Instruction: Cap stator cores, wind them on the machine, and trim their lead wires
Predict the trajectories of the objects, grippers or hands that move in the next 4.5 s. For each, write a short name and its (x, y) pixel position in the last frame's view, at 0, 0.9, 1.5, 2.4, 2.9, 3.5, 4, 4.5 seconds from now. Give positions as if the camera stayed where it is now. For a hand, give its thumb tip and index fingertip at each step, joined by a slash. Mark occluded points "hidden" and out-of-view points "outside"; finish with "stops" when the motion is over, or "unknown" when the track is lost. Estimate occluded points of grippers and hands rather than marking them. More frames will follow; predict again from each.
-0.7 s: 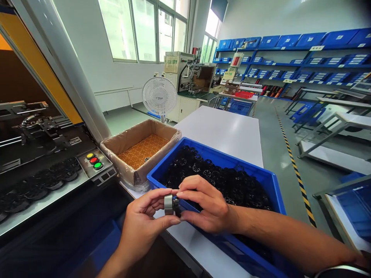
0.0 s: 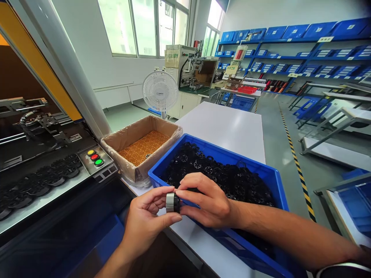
silver stator core: (170, 202) (171, 205) (157, 199) (167, 206) (168, 207) (167, 209) (166, 207) (170, 220)
black plastic stator cap: (177, 203) (173, 209) (152, 201) (162, 207) (163, 208) (163, 209) hidden hidden
black plastic stator cap: hidden hidden (193, 160) (174, 205) (175, 207) (173, 210) (171, 211) (173, 224)
left hand: (183, 218)/(174, 191) (172, 205)/(173, 191) (167, 203)/(164, 183) (181, 219)/(173, 191) (183, 220)/(175, 193) (181, 223)/(175, 194) (171, 215)/(174, 188) (171, 231)/(176, 205)
right hand: (182, 212)/(178, 195) (176, 199)/(173, 177) (191, 168)/(193, 165) (178, 211)/(174, 197) (179, 221)/(175, 198) (179, 221)/(172, 203) (177, 225)/(171, 183) (176, 226)/(169, 205)

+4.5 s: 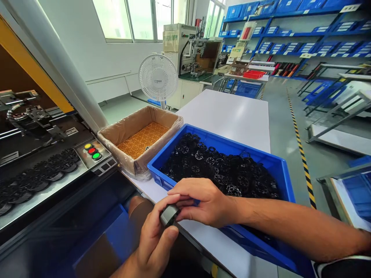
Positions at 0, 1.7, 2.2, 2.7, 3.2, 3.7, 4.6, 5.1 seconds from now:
silver stator core: (169, 215) outside outside hidden hidden hidden hidden hidden
left hand: (171, 227)/(176, 200) outside outside unknown

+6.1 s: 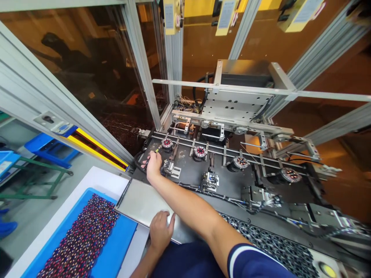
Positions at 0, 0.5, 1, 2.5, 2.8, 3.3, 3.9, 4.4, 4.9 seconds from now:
green-handled wire cutters: (155, 152) (157, 153) (164, 187) (193, 211) (242, 191) (238, 183) (240, 180) (310, 220) (297, 199)
right hand: (152, 150)/(150, 152) (154, 149)/(152, 151) (161, 191)/(158, 185) (204, 224)/(192, 214) (246, 191)/(240, 188) (243, 182)/(240, 182) (247, 179)/(241, 179) (330, 232)/(308, 219) (309, 200)/(300, 198)

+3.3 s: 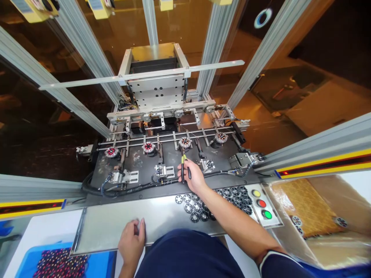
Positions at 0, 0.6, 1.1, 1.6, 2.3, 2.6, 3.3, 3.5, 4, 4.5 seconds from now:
green-handled wire cutters: (184, 163) (184, 160) (227, 172) (226, 156) (220, 195) (152, 221) (153, 215) stops
left hand: (142, 221)/(138, 225) (142, 221)/(138, 225) (141, 221)/(138, 225) (143, 221)/(138, 224) (145, 223)/(139, 226) (146, 226)/(155, 235) (117, 228)/(120, 224) (87, 178)/(86, 171) (112, 157)/(111, 150) (115, 156)/(115, 150)
right hand: (184, 162)/(184, 162) (184, 158)/(183, 159) (232, 176)/(223, 172) (229, 154)/(225, 155) (228, 203)/(211, 193) (154, 241)/(151, 220) (162, 213)/(159, 203) (153, 157)/(149, 151) (148, 154)/(145, 149) (149, 154)/(145, 149)

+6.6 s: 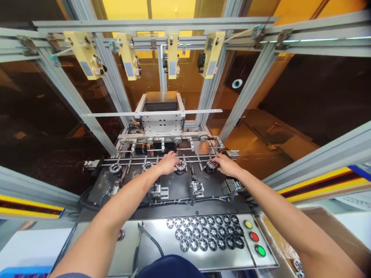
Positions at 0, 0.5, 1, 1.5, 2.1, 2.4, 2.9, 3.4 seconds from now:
copper-wire wound stator: (180, 164) (181, 166) (168, 166) (100, 261) (104, 250) stops
copper-wire wound stator: (213, 164) (212, 165) (212, 163) (213, 163) (121, 247) (116, 246) stops
left hand: (179, 167)/(179, 161) (180, 169)/(181, 164) (169, 173)/(170, 172) (105, 264)/(103, 267) (106, 255)/(104, 250) (121, 257)/(104, 235) (119, 257)/(101, 241) outside/(122, 259)
right hand: (214, 166)/(212, 162) (212, 168)/(211, 164) (211, 165)/(211, 162) (214, 161)/(214, 166) (119, 254)/(115, 261) (147, 241)/(139, 238) (188, 258)/(184, 254) (161, 264)/(153, 267)

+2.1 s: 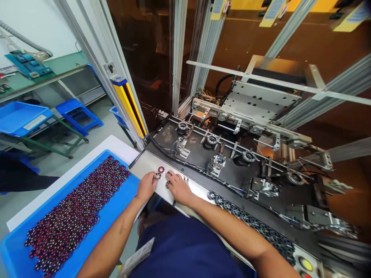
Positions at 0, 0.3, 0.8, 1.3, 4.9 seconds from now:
left hand: (159, 180)/(158, 176) (168, 188)/(163, 167) (171, 188)/(164, 169) (183, 205)/(182, 191) (151, 210)/(149, 197)
right hand: (170, 186)/(166, 188) (197, 193)/(192, 187) (222, 230)/(219, 224) (203, 216)/(199, 212) (208, 158)/(203, 149)

